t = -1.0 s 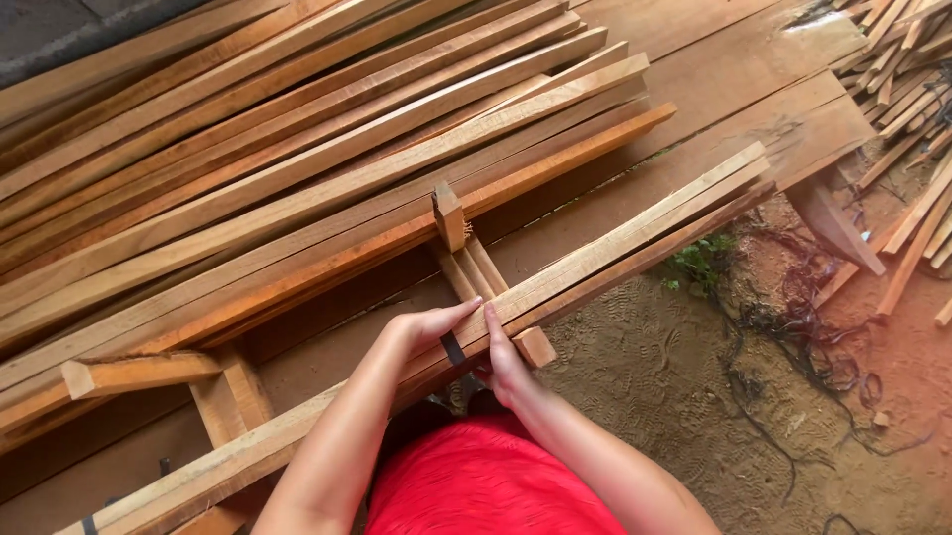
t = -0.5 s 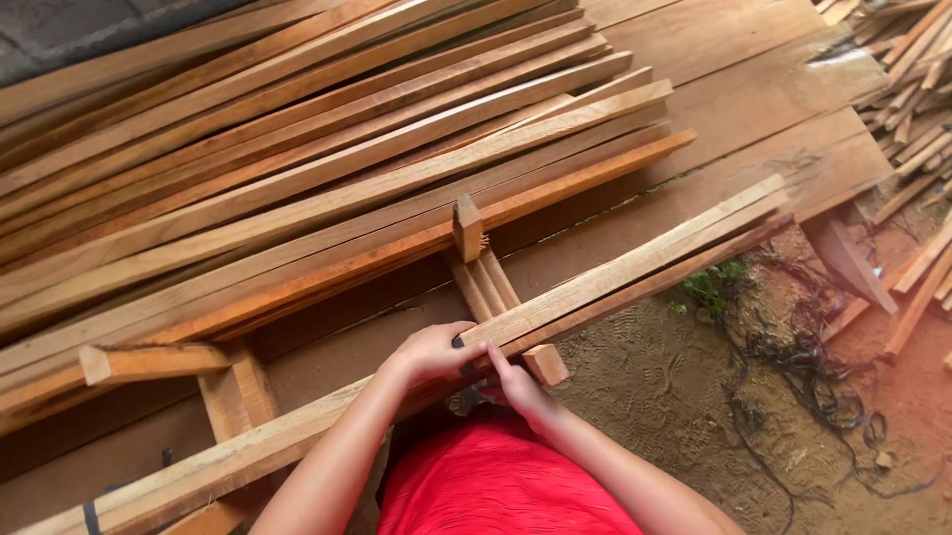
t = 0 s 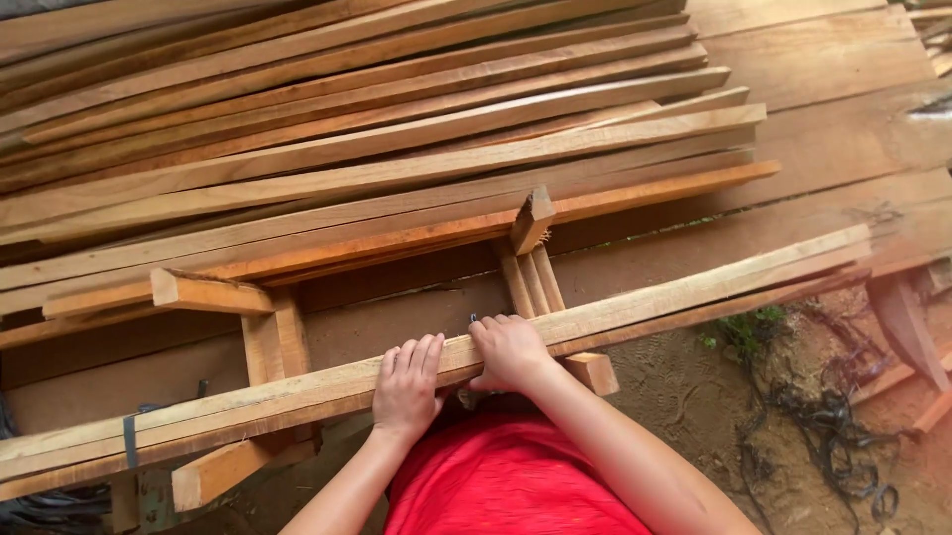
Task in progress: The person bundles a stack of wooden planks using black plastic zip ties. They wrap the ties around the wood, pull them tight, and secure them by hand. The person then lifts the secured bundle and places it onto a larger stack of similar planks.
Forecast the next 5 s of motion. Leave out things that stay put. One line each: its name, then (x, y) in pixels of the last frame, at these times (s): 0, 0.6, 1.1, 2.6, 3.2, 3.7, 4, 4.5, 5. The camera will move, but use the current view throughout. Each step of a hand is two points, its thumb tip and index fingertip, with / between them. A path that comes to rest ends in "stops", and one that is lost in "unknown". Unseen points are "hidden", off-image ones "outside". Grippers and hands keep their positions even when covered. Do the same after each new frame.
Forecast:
bundle of wooden planks tied with black straps: (335, 392) (318, 400) (323, 387) (270, 425) (363, 388) (336, 380) (329, 379) (328, 383) (339, 383)
left hand: (436, 386)/(437, 331) (444, 392)/(434, 337) (229, 422)/(196, 408) (155, 485)/(206, 449) (371, 411)/(383, 415) (356, 378)/(365, 384) (358, 390)/(372, 384) (400, 414)/(405, 431) (502, 319)/(479, 294)
right hand: (473, 387)/(482, 336) (444, 385)/(463, 335) (300, 396)/(320, 370) (165, 421)/(199, 408) (379, 355)/(412, 367) (351, 333)/(398, 341) (326, 348)/(381, 340) (377, 342)/(380, 332) (505, 368)/(502, 374)

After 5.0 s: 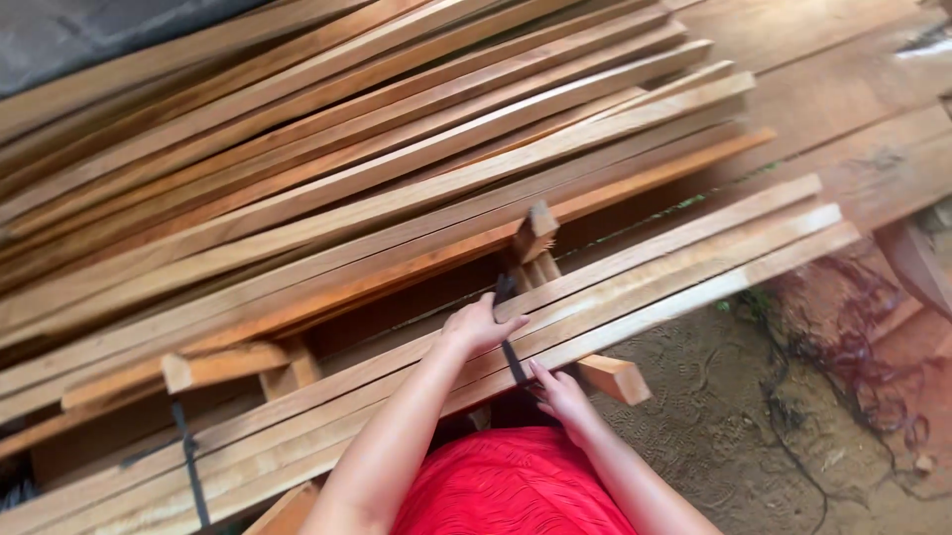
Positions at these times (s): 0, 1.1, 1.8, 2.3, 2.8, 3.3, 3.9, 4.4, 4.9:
bundle of wooden planks tied with black straps: (379, 409) (367, 403) (356, 402) (342, 405) (309, 423) (304, 432) (354, 412) (330, 426) (333, 416)
left hand: (526, 319)/(496, 298) (473, 413)/(444, 361) (456, 393)/(445, 361) (334, 485)/(316, 456) (162, 522)/outside (177, 514)/(201, 514) (354, 529)/(371, 525) (383, 449)/(392, 439) (332, 448)/(354, 441)
right hand: (534, 365)/(530, 371) (405, 344)/(421, 321) (384, 361)/(426, 354) (318, 422)/(308, 388) (187, 463)/(255, 426) (178, 469)/(238, 429) (378, 358)/(385, 338) (498, 306)/(505, 284) (466, 345)/(471, 323)

